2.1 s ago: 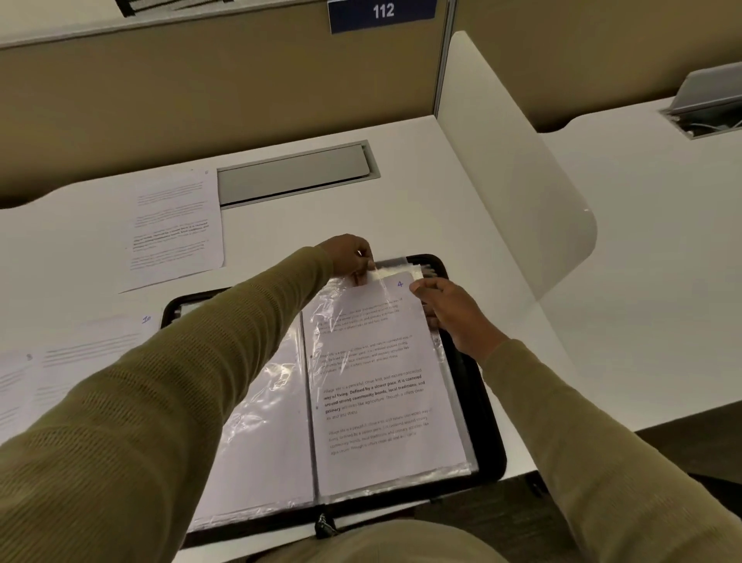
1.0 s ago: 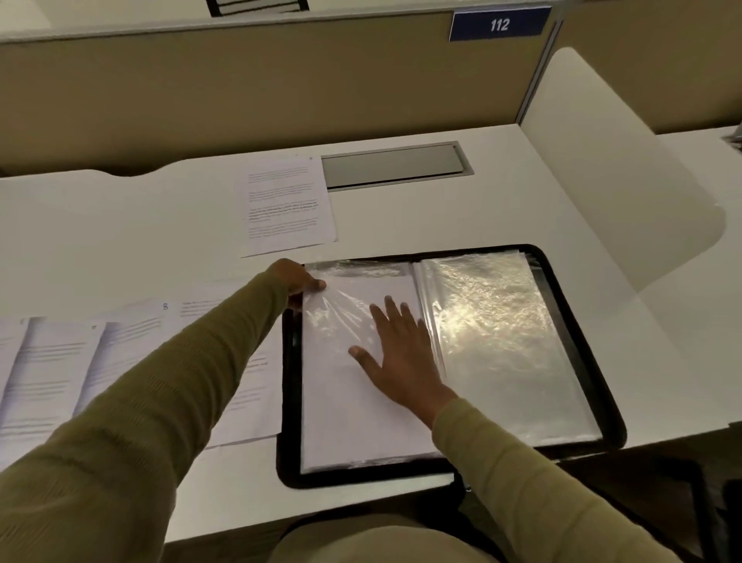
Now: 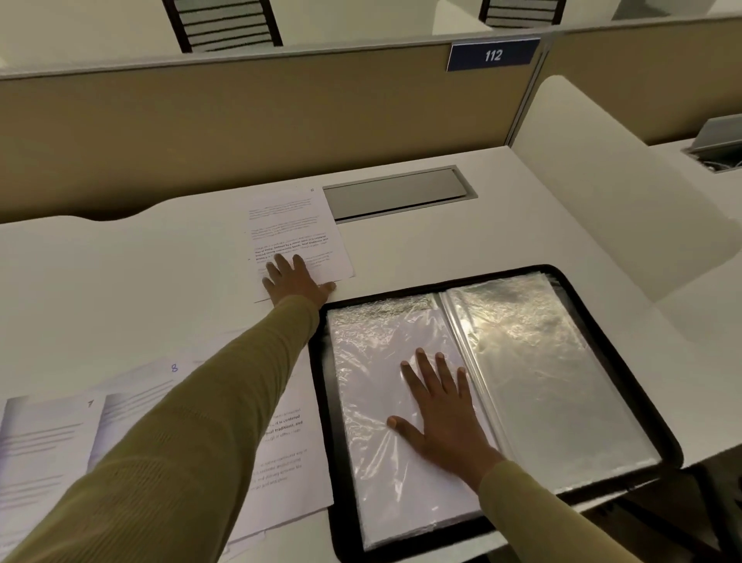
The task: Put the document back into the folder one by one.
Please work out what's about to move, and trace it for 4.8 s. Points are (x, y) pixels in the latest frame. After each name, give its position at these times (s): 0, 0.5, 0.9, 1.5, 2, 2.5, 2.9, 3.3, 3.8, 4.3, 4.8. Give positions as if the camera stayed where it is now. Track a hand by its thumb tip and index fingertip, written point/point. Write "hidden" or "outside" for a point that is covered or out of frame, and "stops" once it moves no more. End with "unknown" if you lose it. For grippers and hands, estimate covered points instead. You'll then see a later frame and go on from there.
printed sheet numbered 5: (294, 238) (303, 239) (323, 236) (520, 300) (549, 229) (569, 176) (566, 156) (545, 147) (504, 173) (489, 217) (476, 250)
clear plastic sleeve: (545, 381) (545, 381) (545, 381) (545, 381) (545, 381) (552, 381) (556, 375) (559, 374) (560, 374) (556, 378) (549, 378)
left hand: (332, 284)/(294, 257) (310, 288)/(307, 254) (330, 267)/(331, 262) (535, 347)/(533, 333) (511, 310)/(498, 284) (498, 285)/(496, 284) (501, 278)/(503, 279) (507, 274)/(506, 278) (508, 274)/(506, 277) (502, 281)/(497, 277) (487, 284)/(480, 279)
right hand: (390, 416)/(406, 360) (389, 415)/(405, 360) (399, 399)/(407, 359) (553, 289)/(543, 290) (601, 237)/(592, 225) (601, 208)/(602, 192) (589, 198)/(597, 182) (568, 194)/(577, 179) (538, 208)/(537, 199) (539, 231)/(530, 218) (521, 252)/(509, 246)

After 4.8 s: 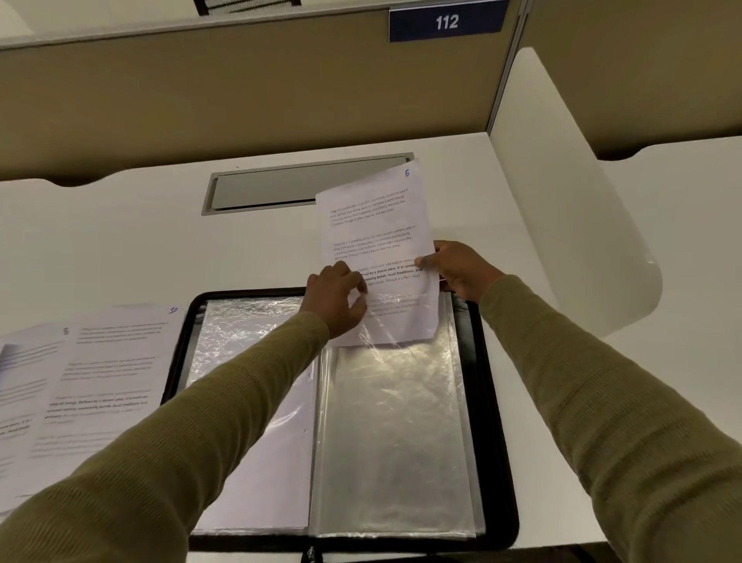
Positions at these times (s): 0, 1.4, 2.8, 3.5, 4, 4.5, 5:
printed sheet numbered 5: (378, 255) (384, 293) (390, 397) (396, 413) (329, 417) (233, 431) (240, 419)
clear plastic sleeve: (394, 412) (396, 413) (393, 415) (396, 419) (314, 434) (217, 432) (203, 428)
left hand: (365, 297)/(362, 290) (385, 222)/(383, 213) (399, 299)/(391, 293) (393, 289)/(392, 287) (308, 270)/(308, 301) (207, 343)/(204, 341) (166, 344)/(163, 347)
right hand: (416, 266)/(413, 256) (439, 309)/(444, 297) (443, 304)/(449, 291) (429, 347)/(429, 351) (326, 307)/(318, 326) (172, 409)/(207, 364) (179, 416)/(218, 365)

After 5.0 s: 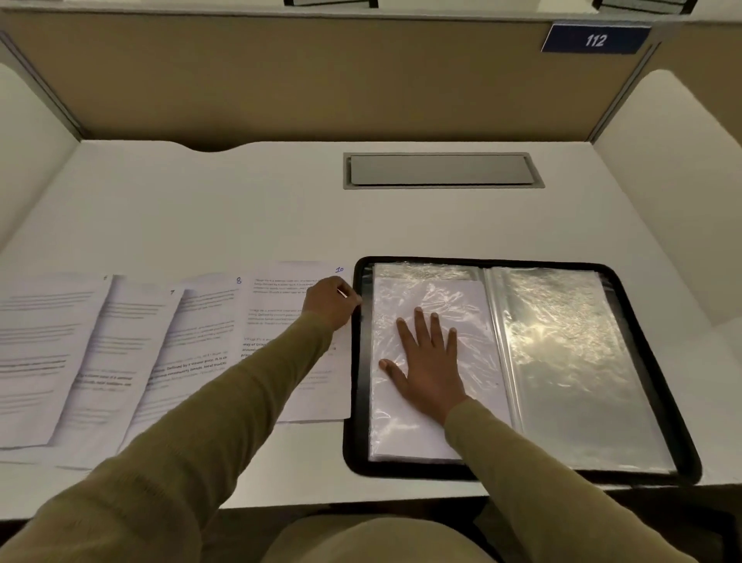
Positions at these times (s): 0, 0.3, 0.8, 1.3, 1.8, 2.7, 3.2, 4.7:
printed sheet numbered 6: (35, 358) (35, 358) outside outside (154, 265) (501, 296) (651, 241) (615, 189)
left hand: (356, 296)/(353, 298) (296, 275)/(288, 280) (129, 313)/(89, 307) (79, 336)/(66, 328) (194, 258)/(192, 265) (486, 257)/(475, 269) (538, 289)/(531, 267) (560, 261)/(560, 261)
right hand: (384, 358)/(401, 318) (322, 356)/(342, 313) (252, 381)/(264, 332) (251, 383)/(263, 335) (247, 346)/(268, 310) (529, 302)/(519, 289) (676, 263)/(664, 253) (590, 219)/(594, 203)

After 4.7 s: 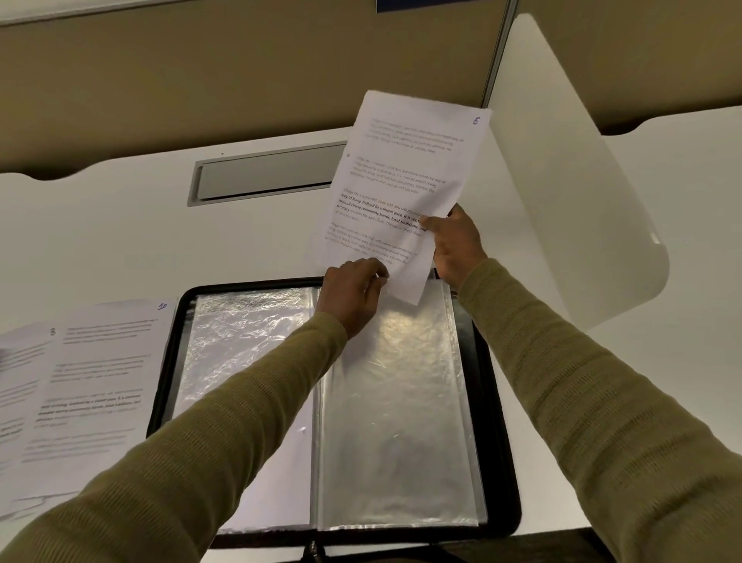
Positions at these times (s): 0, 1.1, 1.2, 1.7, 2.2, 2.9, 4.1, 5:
printed sheet numbered 6: (397, 197) (383, 261) (381, 263) (383, 269) (375, 283) (383, 373) (393, 397) (235, 418)
clear plastic sleeve: (397, 400) (397, 407) (398, 405) (398, 405) (398, 404) (392, 403) (393, 404) (230, 415)
left hand: (381, 279)/(383, 278) (375, 287)/(368, 281) (378, 279)/(370, 274) (388, 219)/(373, 186) (380, 200)/(378, 203) (382, 276)/(387, 277) (391, 273)/(388, 260) (185, 335)/(181, 334)
right hand: (418, 222)/(421, 203) (415, 255)/(427, 268) (419, 269)/(437, 280) (441, 308)/(440, 306) (435, 304)/(439, 308) (436, 303)/(437, 306) (427, 336)/(434, 348) (164, 398)/(207, 353)

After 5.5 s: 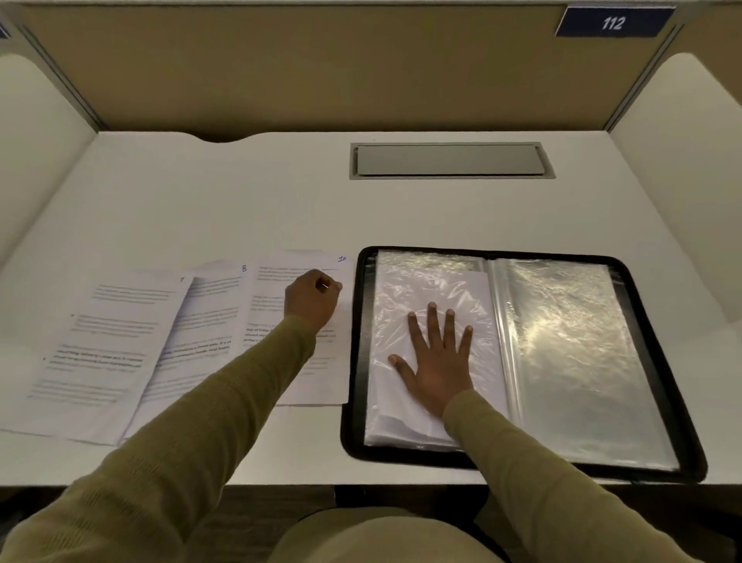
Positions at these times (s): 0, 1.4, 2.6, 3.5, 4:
printed sheet numbered 7: (102, 358) (204, 279) (610, 286) (731, 154) (684, 140)
clear plastic sleeve: (583, 360) (583, 360) (583, 360) (596, 359) (603, 354)
left hand: (337, 284)/(332, 288) (235, 250)/(230, 258) (524, 295)/(516, 268) (549, 260)/(549, 261) (571, 261)/(575, 262)
right hand: (394, 353)/(413, 312) (280, 355)/(308, 303) (642, 295)/(635, 285) (684, 205)/(698, 186) (638, 192)/(653, 176)

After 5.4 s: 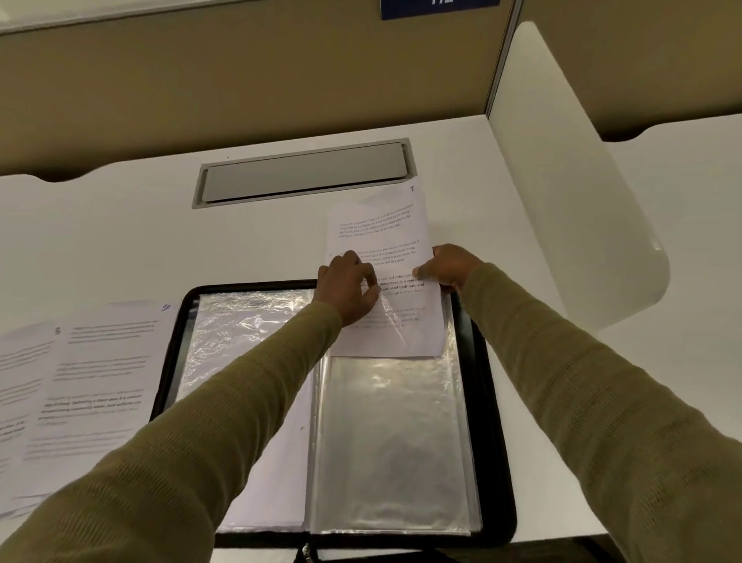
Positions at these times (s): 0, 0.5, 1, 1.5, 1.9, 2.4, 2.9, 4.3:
printed sheet numbered 7: (385, 273) (382, 287) (381, 325) (383, 385) (386, 387) (390, 393) (393, 409) (237, 425)
clear plastic sleeve: (392, 409) (392, 410) (392, 410) (390, 410) (392, 409) (394, 405) (394, 411) (238, 416)
left hand: (379, 286)/(372, 281) (393, 236)/(380, 200) (386, 233)/(383, 232) (392, 280)/(390, 283) (403, 287)/(399, 286) (402, 294)/(396, 288) (388, 285)/(389, 274) (117, 344)/(112, 349)
right hand: (411, 275)/(415, 269) (436, 304)/(440, 288) (439, 305)/(442, 291) (439, 304)/(442, 289) (438, 299)/(447, 284) (438, 335)/(443, 329) (424, 383)/(431, 385) (167, 478)/(206, 413)

